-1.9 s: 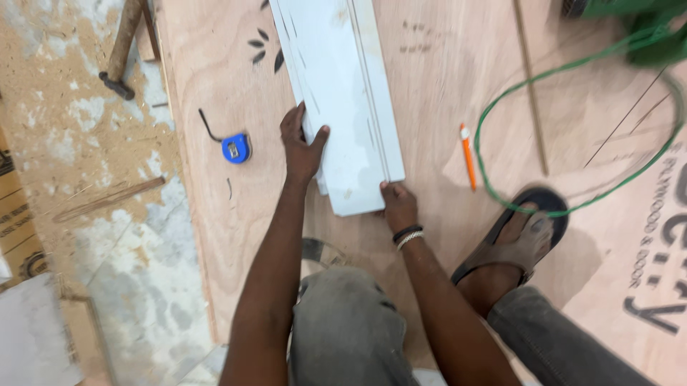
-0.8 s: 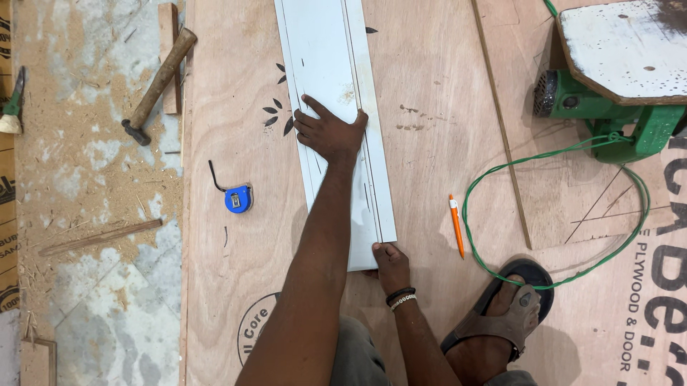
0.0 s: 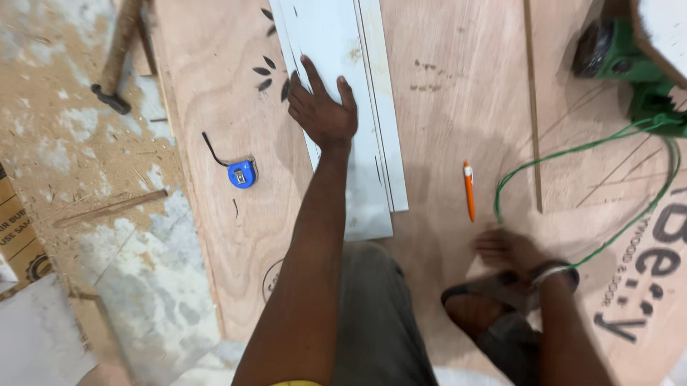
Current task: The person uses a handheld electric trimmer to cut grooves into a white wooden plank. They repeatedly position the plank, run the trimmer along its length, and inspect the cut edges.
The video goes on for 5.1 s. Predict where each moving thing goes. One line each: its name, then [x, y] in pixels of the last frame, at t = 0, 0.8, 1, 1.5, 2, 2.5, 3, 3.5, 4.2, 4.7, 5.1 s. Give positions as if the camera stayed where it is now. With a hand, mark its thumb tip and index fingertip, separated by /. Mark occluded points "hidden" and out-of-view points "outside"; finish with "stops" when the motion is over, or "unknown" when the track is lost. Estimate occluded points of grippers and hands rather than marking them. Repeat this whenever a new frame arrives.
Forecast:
green electric trimmer saw with wooden base: [642, 59] [613, 83] [591, 87] [362, 148] [397, 232] [423, 243] [439, 221] [405, 196] [380, 193] [393, 206] [420, 229]
left hand: [341, 77]/[302, 58] [345, 102]/[312, 79] [345, 104]/[313, 82] [342, 106]/[309, 87] [340, 109]/[307, 90] [341, 109]/[309, 89] [344, 108]/[311, 86] [348, 102]/[324, 92] [348, 95]/[326, 93] [346, 96]/[329, 90] [345, 100]/[321, 85]
right hand: [500, 237]/[482, 238] [680, 139]/[669, 138] outside/[668, 145] [571, 246]/[505, 247] [470, 331]/[439, 308] [461, 335]/[434, 323] [460, 310]/[432, 288] [551, 299]/[502, 285] [537, 289]/[491, 283] [512, 305]/[470, 293] [475, 327]/[446, 315]

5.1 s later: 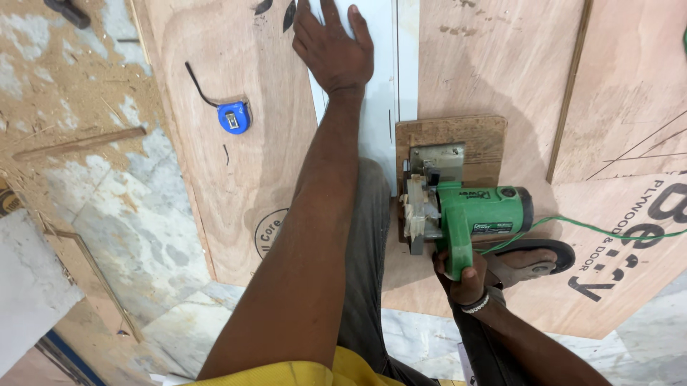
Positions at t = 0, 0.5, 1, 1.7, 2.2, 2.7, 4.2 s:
green electric trimmer saw with wooden base: [456, 198] [456, 179] [465, 122] [483, 21] outside outside outside
left hand: [352, 9]/outside [351, 12]/outside [346, 10]/outside outside outside outside outside
right hand: [474, 272]/[443, 257] [469, 250]/[439, 237] [479, 202]/[441, 192] [511, 80]/[457, 82] [518, 48]/[462, 42] [519, 65]/[463, 57] [522, 27]/[462, 46]

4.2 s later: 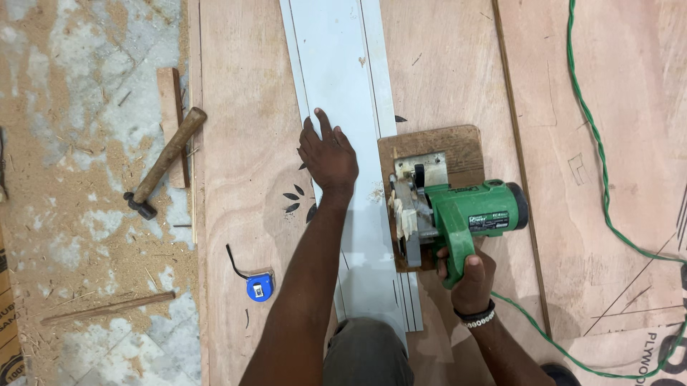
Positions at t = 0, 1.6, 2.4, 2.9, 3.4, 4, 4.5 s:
green electric trimmer saw with wooden base: [445, 204] [402, 28] [569, 73] [634, 193] [621, 242] stops
blue and white tape measure: [259, 287] [259, 287] [259, 287] [259, 287] [259, 287] [302, 334] outside
left hand: [338, 129]/[316, 109] [338, 110]/[316, 88] [335, 114]/[315, 93] [364, 217]/[339, 197] [368, 233]/[344, 217] [271, 288]/[252, 272] [335, 380]/[346, 364]
right hand: [478, 254]/[442, 253] outside [671, 145]/[645, 140] [629, 255]/[620, 242] [457, 323]/[450, 324] outside/[422, 382] outside

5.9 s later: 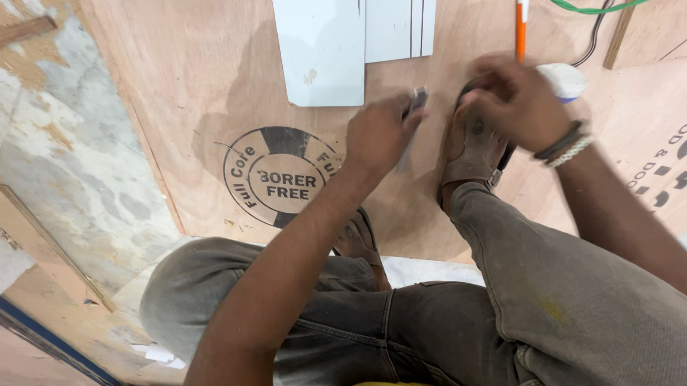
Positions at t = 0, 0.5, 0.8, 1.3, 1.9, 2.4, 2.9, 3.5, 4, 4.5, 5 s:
white laminated guide plank with bare wood back: [321, 51] [321, 51] [321, 51] [321, 51] [321, 51] [321, 51] [321, 51] [321, 51] [321, 51] [321, 51] outside
short aluminium channel strip: [413, 118] [412, 121] [411, 115] [412, 114] [413, 118] [409, 120] [407, 127] [405, 125] [404, 120] [430, 109] [576, 120]
left hand: [418, 119]/[403, 122] [419, 95]/[413, 99] [419, 90]/[413, 90] [418, 91]/[412, 92] [419, 93]/[414, 97] [416, 98]/[410, 99] [410, 108]/[409, 107] [409, 105]/[407, 103] [412, 97]/[408, 100] [431, 84]/[411, 75] outside
right hand: [473, 103]/[479, 73] [413, 123]/[420, 120] [414, 122]/[416, 114] [415, 123]/[417, 115] [418, 126]/[419, 116] [411, 134]/[417, 125] [409, 137]/[416, 130] [406, 135]/[413, 131] [406, 125]/[411, 120] [432, 102]/[434, 104] [584, 103]/[585, 100]

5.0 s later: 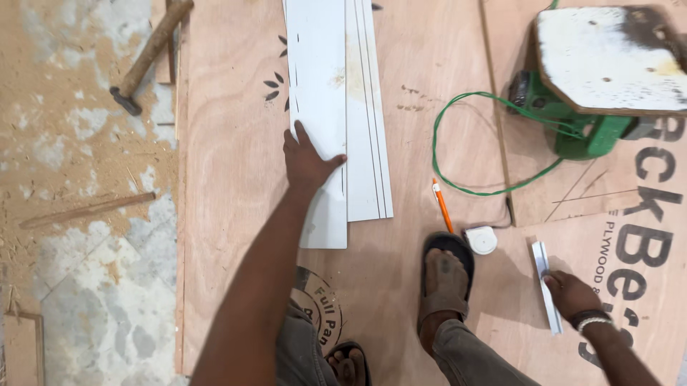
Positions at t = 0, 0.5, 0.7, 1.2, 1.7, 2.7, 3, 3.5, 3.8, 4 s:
white laminated guide plank with bare wood back: [319, 107] [326, 92] [334, 79] [343, 144] [336, 142] [331, 110] [331, 109] [338, 145] [336, 143] [336, 136]
short aluminium channel strip: [546, 287] [548, 266] stops
left hand: [344, 157]/[291, 124] [337, 150]/[295, 127] [338, 142]/[300, 118] [341, 153]/[305, 135] [338, 151]/[306, 137] stops
right hand: [547, 274]/[548, 272] [417, 255]/[422, 246] [375, 211]/[366, 214] [372, 215]/[371, 216] [373, 209]/[372, 208] [371, 211]/[371, 206] [371, 209]/[369, 205] [370, 212]/[368, 211] stops

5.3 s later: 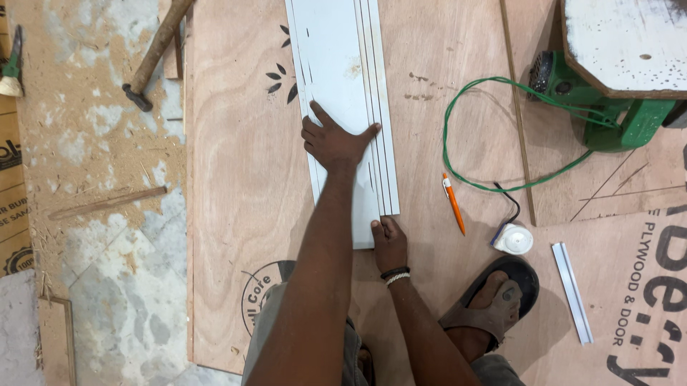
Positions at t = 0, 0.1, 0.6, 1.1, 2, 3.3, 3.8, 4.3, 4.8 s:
white laminated guide plank with bare wood back: [331, 102] [342, 118] [354, 148] [354, 148] [354, 148] [354, 148] [296, 121] [268, 190] [268, 194]
green electric trimmer saw with wooden base: [614, 73] [614, 73] [596, 111] [572, 100] [433, 235] [598, 172] stops
left hand: [377, 129]/[309, 106] [370, 123]/[317, 109] [357, 129]/[326, 109] [359, 126]/[329, 102] [356, 134]/[323, 112] [381, 149]/[313, 114] [272, 235]/[300, 205] [206, 316]/[251, 288] [193, 343]/[250, 290]
right hand: [374, 222]/[373, 225] [383, 235]/[384, 237] [659, 138]/[635, 132] [684, 165]/[642, 160] [481, 321]/[455, 302] [612, 245]/[585, 239] [521, 204]/[506, 199] [275, 324]/[277, 281] [275, 321]/[276, 287]

